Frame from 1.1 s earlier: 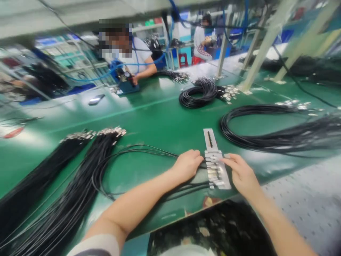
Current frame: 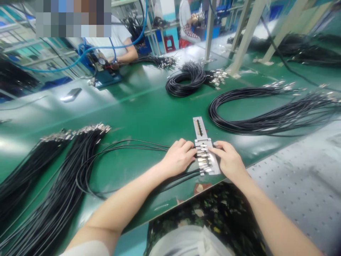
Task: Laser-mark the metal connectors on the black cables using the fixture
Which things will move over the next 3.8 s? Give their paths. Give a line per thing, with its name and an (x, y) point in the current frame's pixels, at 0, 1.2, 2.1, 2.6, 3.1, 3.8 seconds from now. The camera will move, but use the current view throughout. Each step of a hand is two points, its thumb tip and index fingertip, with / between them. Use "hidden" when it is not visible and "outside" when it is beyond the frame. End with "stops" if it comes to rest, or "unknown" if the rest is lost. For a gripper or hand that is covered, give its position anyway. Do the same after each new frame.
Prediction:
left hand: (194, 156)/(196, 152) (191, 155)/(198, 154) (189, 157)/(189, 158) (193, 161)/(200, 156) (198, 164)/(201, 157) (191, 165)/(191, 167)
right hand: (223, 153)/(209, 148) (218, 155)/(207, 153) (226, 154)/(213, 152) (222, 157)/(209, 156) (223, 158)/(211, 156) (229, 159)/(215, 157)

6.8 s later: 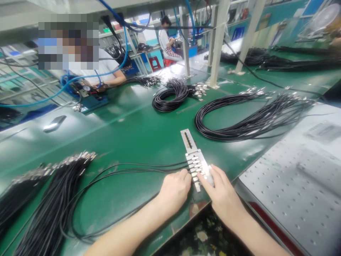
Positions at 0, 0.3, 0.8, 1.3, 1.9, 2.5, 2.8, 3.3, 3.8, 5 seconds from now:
silver hinged metal fixture: (198, 166) (198, 166) (184, 162) (184, 168) (181, 175) (182, 173) (182, 173) (183, 172) (184, 175) (184, 170)
small bunch of black cables with metal connectors: (115, 169) (119, 167) (120, 160) (114, 163) (105, 165) (107, 164) (106, 164) (108, 163) (103, 168) (102, 167)
left hand: (186, 179)/(187, 184) (185, 181)/(190, 185) (189, 176)/(192, 181) (188, 185)/(188, 189) (167, 176)/(168, 180) (166, 177)/(166, 182) (167, 179)/(171, 180) (164, 186)/(175, 179) (177, 207)/(178, 183) (189, 197)/(185, 176)
right hand: (214, 185)/(200, 174) (213, 185)/(200, 174) (215, 184)/(203, 168) (201, 176)/(203, 185) (195, 175)/(186, 174) (195, 184)/(182, 180) (192, 185)/(181, 180) (192, 186)/(180, 180) (198, 163)/(184, 159) (168, 136)/(168, 133)

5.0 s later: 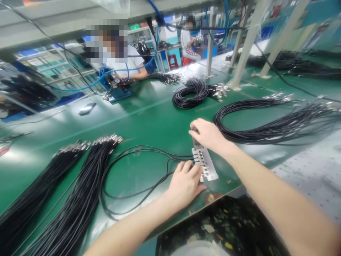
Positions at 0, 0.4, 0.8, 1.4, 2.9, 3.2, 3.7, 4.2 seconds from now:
small bunch of black cables with metal connectors: (134, 149) (134, 152) (132, 149) (141, 146) (139, 148) (136, 150) (133, 150) (127, 153)
left hand: (206, 187)/(203, 169) (189, 167)/(190, 165) (194, 169)/(190, 170) (194, 170)/(192, 173) (208, 176)/(205, 167) (209, 179)/(205, 167) (211, 183)/(206, 166) (161, 163)/(156, 164)
right hand: (192, 130)/(192, 128) (201, 146)/(199, 142) (202, 135)/(197, 132) (204, 180)/(204, 166) (211, 167)/(209, 160) (197, 134)/(196, 130) (192, 128)/(195, 128) (197, 180)/(208, 173)

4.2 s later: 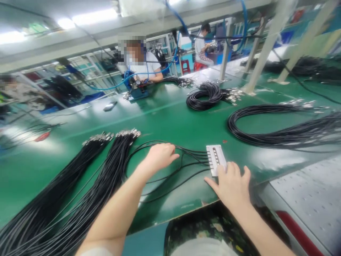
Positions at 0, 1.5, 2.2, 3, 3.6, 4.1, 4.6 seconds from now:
silver hinged metal fixture: (216, 159) (236, 160) outside outside outside outside outside
small bunch of black cables with metal connectors: (149, 144) (158, 152) (224, 165) (246, 175) (234, 170) (320, 225) (320, 225)
left hand: (178, 157)/(172, 157) (224, 151)/(222, 148) (340, 206)/(340, 208) outside outside/(338, 212) outside/(339, 213) outside/(337, 213)
right hand: (210, 175)/(220, 170) (245, 172)/(248, 171) outside unknown

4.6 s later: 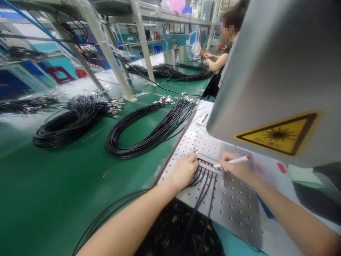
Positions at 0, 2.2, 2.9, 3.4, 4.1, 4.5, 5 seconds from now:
small bunch of black cables with metal connectors: (121, 200) (121, 200) (121, 200) (121, 200) (121, 200) (143, 192) (121, 213)
white marker pen with red end: (233, 161) (266, 176) stops
right hand: (220, 161)/(227, 166) (267, 183)/(266, 183) (268, 185)/(267, 184) (268, 185)/(266, 184) (236, 179)/(238, 165) (224, 177)/(224, 165) (218, 162)/(218, 149)

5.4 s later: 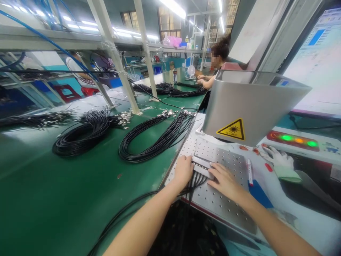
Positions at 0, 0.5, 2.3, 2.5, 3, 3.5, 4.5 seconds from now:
silver hinged metal fixture: (203, 166) (207, 167) (207, 167) (207, 167) (207, 167) (207, 167) (153, 171)
small bunch of black cables with metal connectors: (136, 203) (190, 190) (206, 192) (206, 192) (206, 192) (206, 192) outside
left hand: (192, 164)/(192, 160) (194, 166)/(196, 168) unknown
right hand: (210, 179)/(208, 174) (217, 175)/(215, 172) (264, 186)/(261, 183) (264, 186)/(261, 183) (264, 186)/(260, 183) (252, 183)/(251, 176) (165, 187)/(168, 168)

